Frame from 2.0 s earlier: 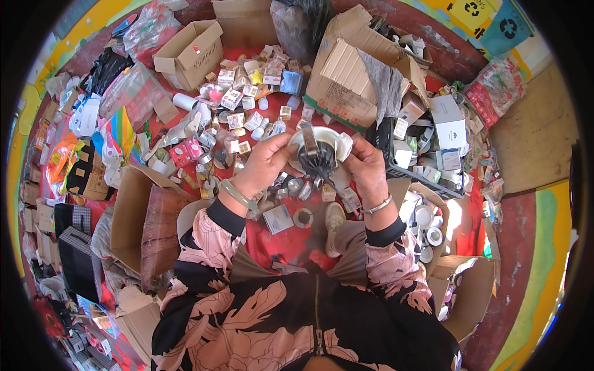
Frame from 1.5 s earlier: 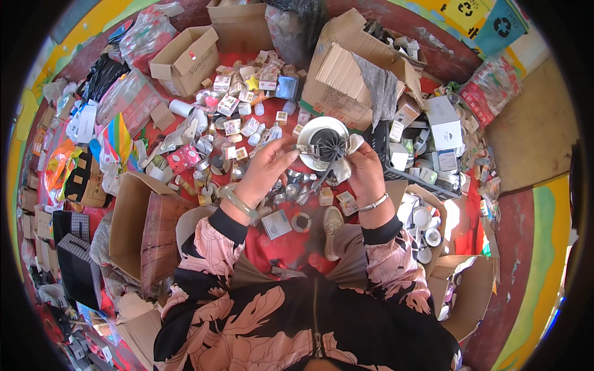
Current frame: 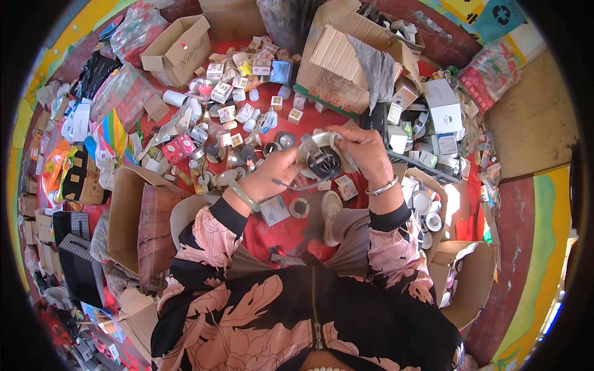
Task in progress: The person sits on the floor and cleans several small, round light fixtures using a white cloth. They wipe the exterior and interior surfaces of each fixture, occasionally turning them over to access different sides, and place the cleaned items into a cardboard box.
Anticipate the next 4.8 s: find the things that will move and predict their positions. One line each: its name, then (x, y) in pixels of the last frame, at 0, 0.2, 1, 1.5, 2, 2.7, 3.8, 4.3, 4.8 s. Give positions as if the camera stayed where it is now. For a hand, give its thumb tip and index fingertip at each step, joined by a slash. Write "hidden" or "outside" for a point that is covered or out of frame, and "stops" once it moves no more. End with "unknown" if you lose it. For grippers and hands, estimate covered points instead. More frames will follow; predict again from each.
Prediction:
round white light fixture with black finned back: (321, 158) (318, 183) (307, 136) (312, 171) (312, 169) (309, 174) (299, 133) (304, 150) (305, 162)
white cloth: (338, 148) (324, 163) (335, 141) (316, 164) (332, 159) (318, 166) (346, 134) (318, 150) (314, 155)
left hand: (302, 166)/(312, 157) (303, 181)/(311, 179) (290, 147)/(297, 140) (296, 169)/(301, 167) (297, 171)/(305, 168) (298, 173)/(299, 170) (283, 145)/(290, 139) (294, 155)/(301, 152) (294, 165)/(295, 165)
right hand: (339, 142)/(329, 131) (327, 163)/(317, 154) (337, 128)/(331, 126) (320, 155)/(314, 150) (326, 146)/(324, 142) (320, 151)/(319, 144) (358, 119)/(353, 107) (317, 145)/(311, 126) (317, 142)/(316, 119)

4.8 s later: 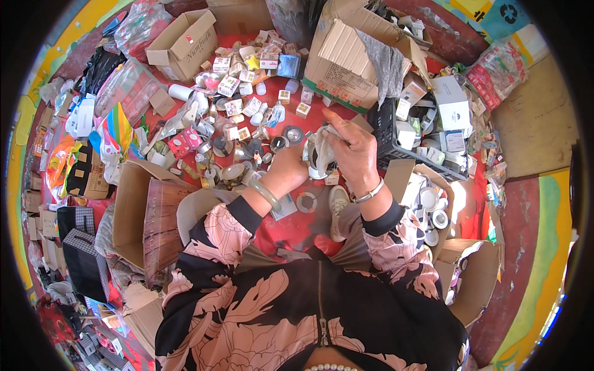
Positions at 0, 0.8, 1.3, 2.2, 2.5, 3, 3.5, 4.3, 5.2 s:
round white light fixture with black finned back: (314, 156) (313, 142) (314, 148) (311, 128) (317, 156) (334, 206) (330, 212) (317, 209) (342, 223)
white cloth: (324, 148) (357, 127) (314, 142) (378, 176) (418, 228) (414, 281) (392, 276) (404, 277) (393, 258)
left hand: (303, 159)/(303, 158) (303, 148)/(310, 145) (306, 152)/(313, 147) (295, 140)/(302, 133) (301, 167)/(308, 161) (310, 208)/(317, 202) (310, 221)/(317, 212) (298, 220)/(306, 212) (322, 236)/(330, 229)
right hand: (328, 135)/(327, 112) (363, 118)/(365, 103) (332, 144)/(325, 131) (387, 177)/(393, 161) (443, 219)/(449, 212) (431, 265)/(429, 256) (417, 284)/(413, 248) (415, 280)/(406, 284) (397, 247)/(405, 242)

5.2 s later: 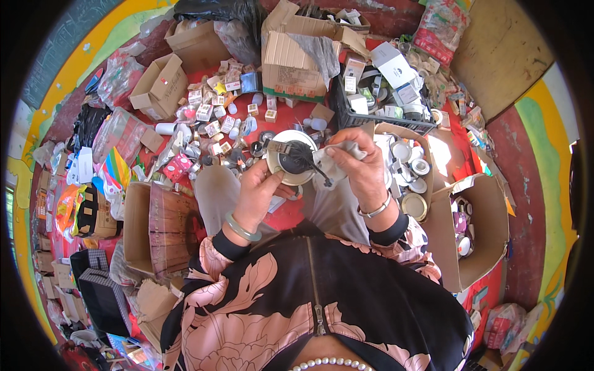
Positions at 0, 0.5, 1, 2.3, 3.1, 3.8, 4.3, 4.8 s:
round white light fixture with black finned back: (293, 158) (289, 148) (351, 141) (424, 196) (403, 120) (388, 131) (395, 134) (390, 120)
white cloth: (336, 162) (331, 168) (350, 165) (415, 237) (398, 159) (372, 159) (377, 160) (382, 143)
left hand: (280, 172)/(286, 167) (270, 160)/(278, 156) (307, 148)/(317, 153) (220, 143)/(223, 144) (226, 146)/(228, 148) (230, 145)/(231, 148) (228, 145)/(231, 148) (233, 146)/(235, 149)
right hand: (334, 152)/(338, 144) (334, 174)/(334, 162) (353, 175)/(351, 164) (422, 216)/(423, 215) (402, 141)/(402, 143) (379, 153)/(380, 154) (382, 151)/(385, 154) (377, 135)/(394, 124)

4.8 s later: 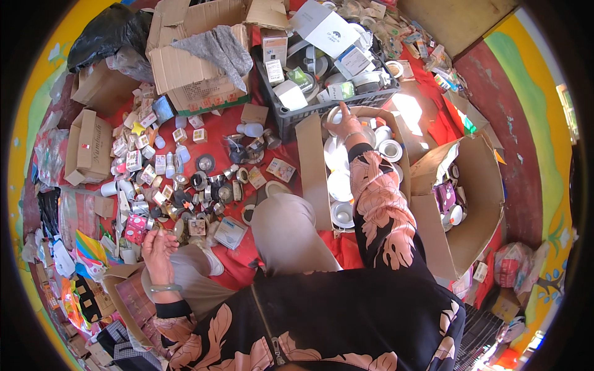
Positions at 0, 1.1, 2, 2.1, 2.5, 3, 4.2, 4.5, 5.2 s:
white cloth: (335, 133) (345, 120) (351, 116) (351, 115) (407, 147) (376, 165) (376, 159) (284, 151) (271, 173)
left hand: (159, 231)/(163, 231) (157, 235)/(161, 234) (158, 233)/(163, 232) (157, 235)/(163, 234) (156, 234)/(160, 233) (158, 233)/(162, 233) (158, 232)/(164, 232) (119, 255)/(130, 247) (114, 294)/(115, 289)
right hand: (325, 125)/(344, 103) (349, 133)/(340, 103) (365, 128)/(340, 107) (366, 128)/(342, 104) (407, 161)/(412, 121) (373, 178)/(386, 147) (367, 154)/(375, 137) (283, 146)/(272, 130) (268, 157)/(268, 156)

